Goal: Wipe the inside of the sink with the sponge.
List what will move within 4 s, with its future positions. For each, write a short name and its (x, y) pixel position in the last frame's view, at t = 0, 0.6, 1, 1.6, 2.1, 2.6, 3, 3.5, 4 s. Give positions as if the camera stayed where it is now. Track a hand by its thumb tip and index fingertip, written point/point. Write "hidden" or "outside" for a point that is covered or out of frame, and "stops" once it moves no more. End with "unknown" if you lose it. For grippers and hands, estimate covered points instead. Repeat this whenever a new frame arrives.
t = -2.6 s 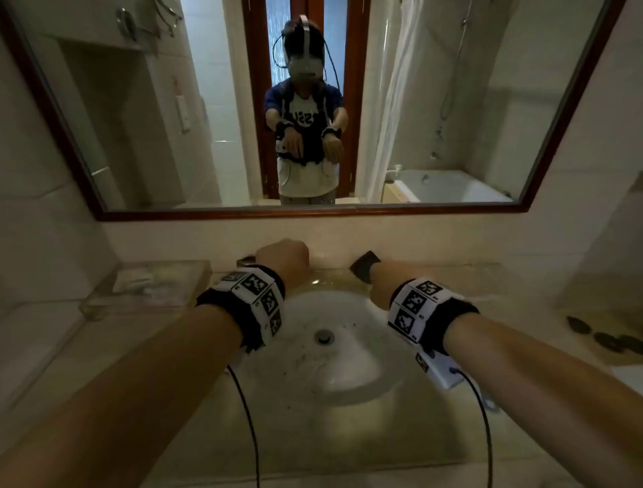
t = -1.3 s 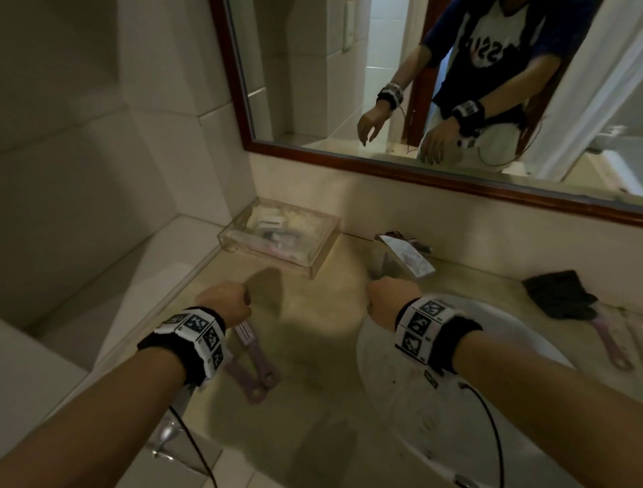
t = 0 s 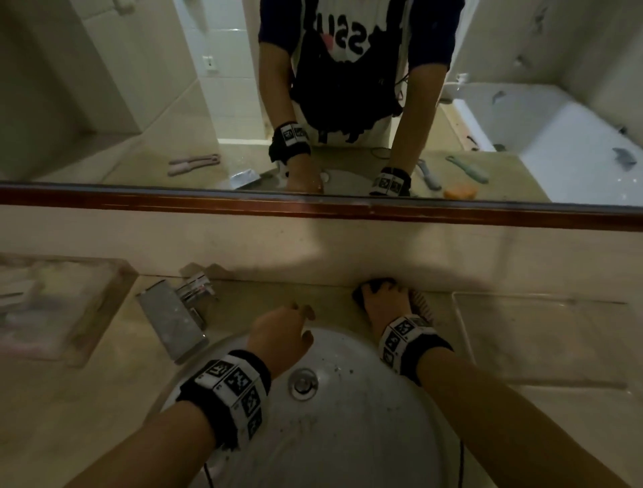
black scouring sponge: (376, 290) (272, 409) (174, 464) (195, 445) (192, 450) (195, 460) outside outside outside
left hand: (313, 326)/(315, 310) (157, 439)/(168, 357) (119, 478)/(166, 368) (124, 478)/(165, 363) (125, 477)/(160, 363) (122, 475)/(161, 361) (123, 476)/(170, 362) (184, 470)/(208, 440) (232, 476)/(215, 485)
right hand: (370, 312)/(370, 282) (260, 418)/(276, 379) (159, 462)/(176, 426) (189, 425)/(198, 434) (186, 421)/(195, 423) (194, 438)/(201, 429) (190, 478)/(194, 470) unknown

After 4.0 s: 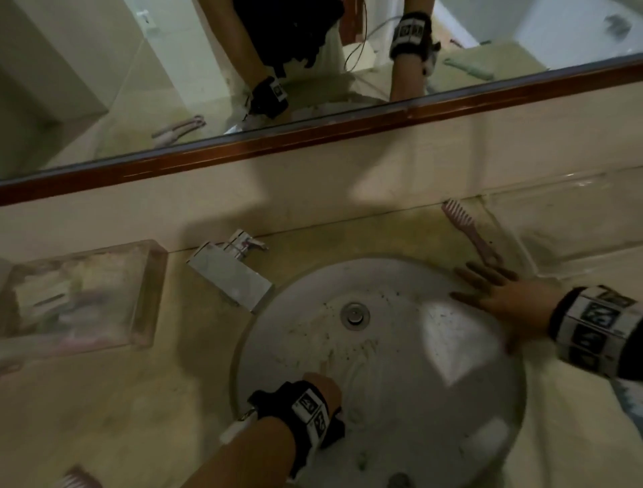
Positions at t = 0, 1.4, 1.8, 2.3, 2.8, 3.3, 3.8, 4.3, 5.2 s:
black scouring sponge: (333, 428) (321, 399) (303, 312) (302, 336) (304, 295) (329, 333) (327, 340) (328, 373) (346, 443)
left hand: (324, 400)/(311, 412) (317, 393)/(309, 394) (298, 374)/(302, 350) (309, 352)/(307, 335) (317, 339)/(320, 322) (332, 342)/(332, 343) (324, 336)/(314, 341) (330, 384)/(326, 385) (342, 431)/(334, 433)
right hand: (502, 350)/(447, 283) (531, 358)/(461, 293) (524, 342)/(464, 287) (522, 351)/(476, 283) (531, 331)/(457, 292) (532, 332)/(457, 296) (530, 374)/(448, 297) (497, 364)/(443, 293) (513, 369)/(440, 300)

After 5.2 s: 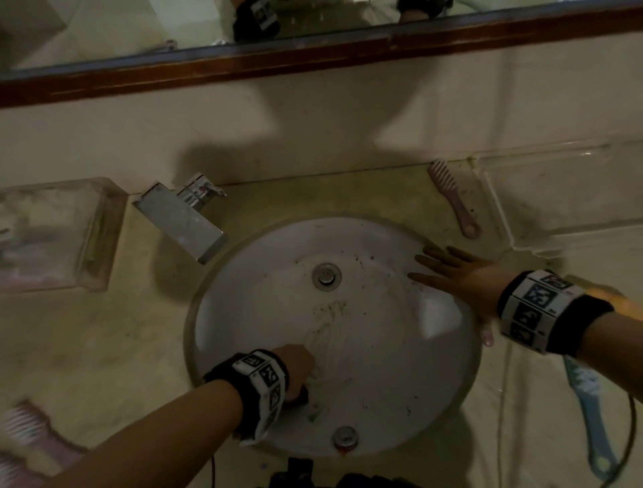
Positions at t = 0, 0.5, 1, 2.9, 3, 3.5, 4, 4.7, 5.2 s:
black scouring sponge: (297, 396) (285, 355) (266, 402) (331, 404) (315, 430) (306, 397) (299, 372) (305, 348) (347, 280)
left hand: (295, 386)/(287, 387) (285, 350)/(281, 339) (272, 384)/(260, 387) (317, 386)/(308, 398) (301, 404)/(300, 408) unknown
right hand: (469, 340)/(409, 266) (473, 340)/(410, 268) (476, 347)/(409, 267) (468, 340)/(407, 244) (477, 346)/(407, 242) unknown

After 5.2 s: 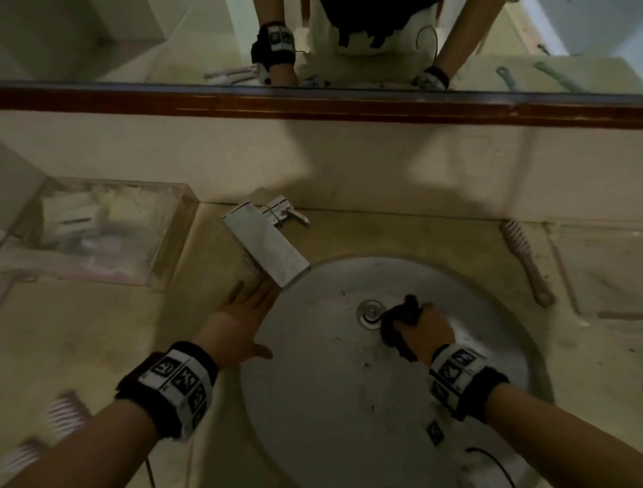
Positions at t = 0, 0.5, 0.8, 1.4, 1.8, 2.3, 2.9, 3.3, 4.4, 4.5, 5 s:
black scouring sponge: (400, 324) (345, 291) (301, 343) (294, 343) (331, 301) (334, 383) (323, 315) (268, 354) (338, 433) (324, 401) (343, 350)
left hand: (278, 352)/(275, 283) (250, 371)/(268, 287) (252, 367)/(276, 287) (253, 366)/(272, 280) (261, 347)/(276, 280) (260, 332)/(277, 277) (268, 318)/(279, 276) (253, 326)/(274, 276) (249, 366)/(268, 292) (252, 355)/(272, 293) (250, 353)/(273, 296)
right hand: (392, 317)/(412, 317) (341, 295)/(356, 288) (301, 345)/(303, 334) (304, 352)/(300, 339) (339, 308)/(330, 289) (342, 388)/(328, 370) (322, 317)/(326, 306) (279, 358)/(275, 334) (332, 430)/(326, 409) (317, 395)/(315, 376) (334, 352)/(341, 341)

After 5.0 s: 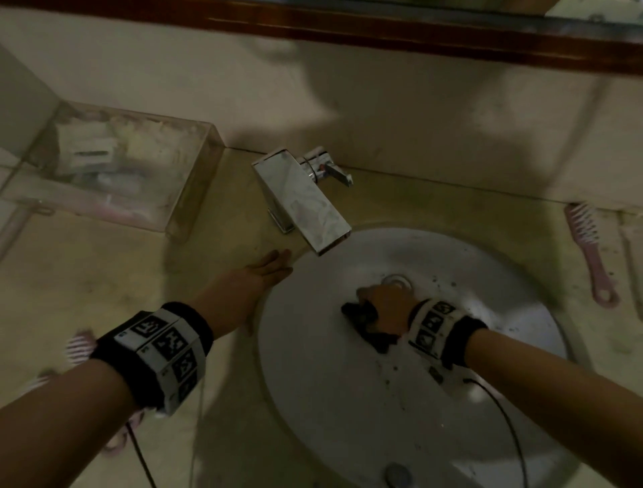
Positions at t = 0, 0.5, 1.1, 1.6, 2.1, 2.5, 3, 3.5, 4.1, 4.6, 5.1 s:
black scouring sponge: (366, 324) (377, 317) (404, 436) (384, 328) (433, 348) (378, 266) (396, 270) (447, 270) (516, 388) (459, 282) (465, 344)
left hand: (270, 316)/(299, 259) (271, 321)/(298, 263) (269, 317)/(298, 261) (279, 310)/(302, 262) (427, 354)/(423, 321) (376, 269)/(361, 257) (387, 270)/(378, 273) (446, 263)/(433, 274) (502, 387)/(509, 379) (449, 275)/(444, 277) (463, 341)/(463, 337)
right hand: (356, 325)/(364, 314) (370, 306)/(375, 293) (397, 433)/(384, 407) (380, 325)/(382, 306) (453, 352)/(437, 325) (586, 414)/(553, 327) (612, 442)/(563, 350) (609, 441)/(561, 350) (609, 437)/(559, 352) (608, 428)/(561, 350) (615, 432)/(564, 350)

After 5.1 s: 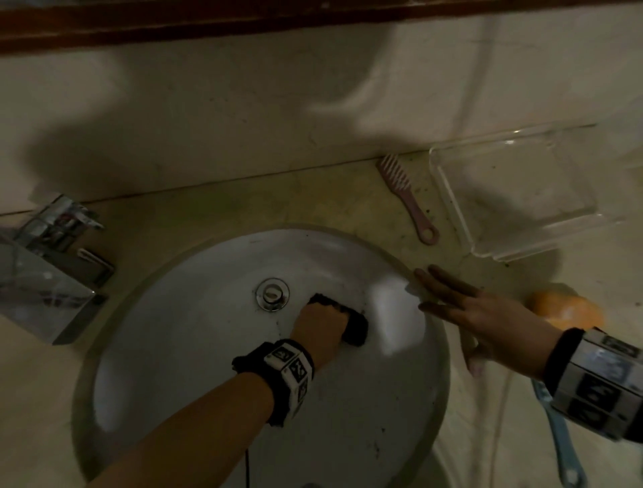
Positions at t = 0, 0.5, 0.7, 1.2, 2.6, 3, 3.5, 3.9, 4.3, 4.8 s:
black scouring sponge: (348, 321) (325, 261) (361, 278) (359, 360) (400, 448) (331, 455) (353, 467) (371, 477) (338, 369) (392, 417)
left hand: (343, 321)/(345, 314) (311, 264)/(303, 278) (346, 275)/(341, 292) (359, 349)/(344, 358) (385, 428)/(414, 412) (313, 448)/(338, 439) unknown
right hand: (462, 357)/(410, 300) (451, 342)/(411, 298) (451, 340)/(411, 297) (452, 341)/(413, 298) (430, 309)/(406, 274) (419, 303)/(401, 269) (413, 304)/(396, 273) (412, 303)/(400, 279) stops

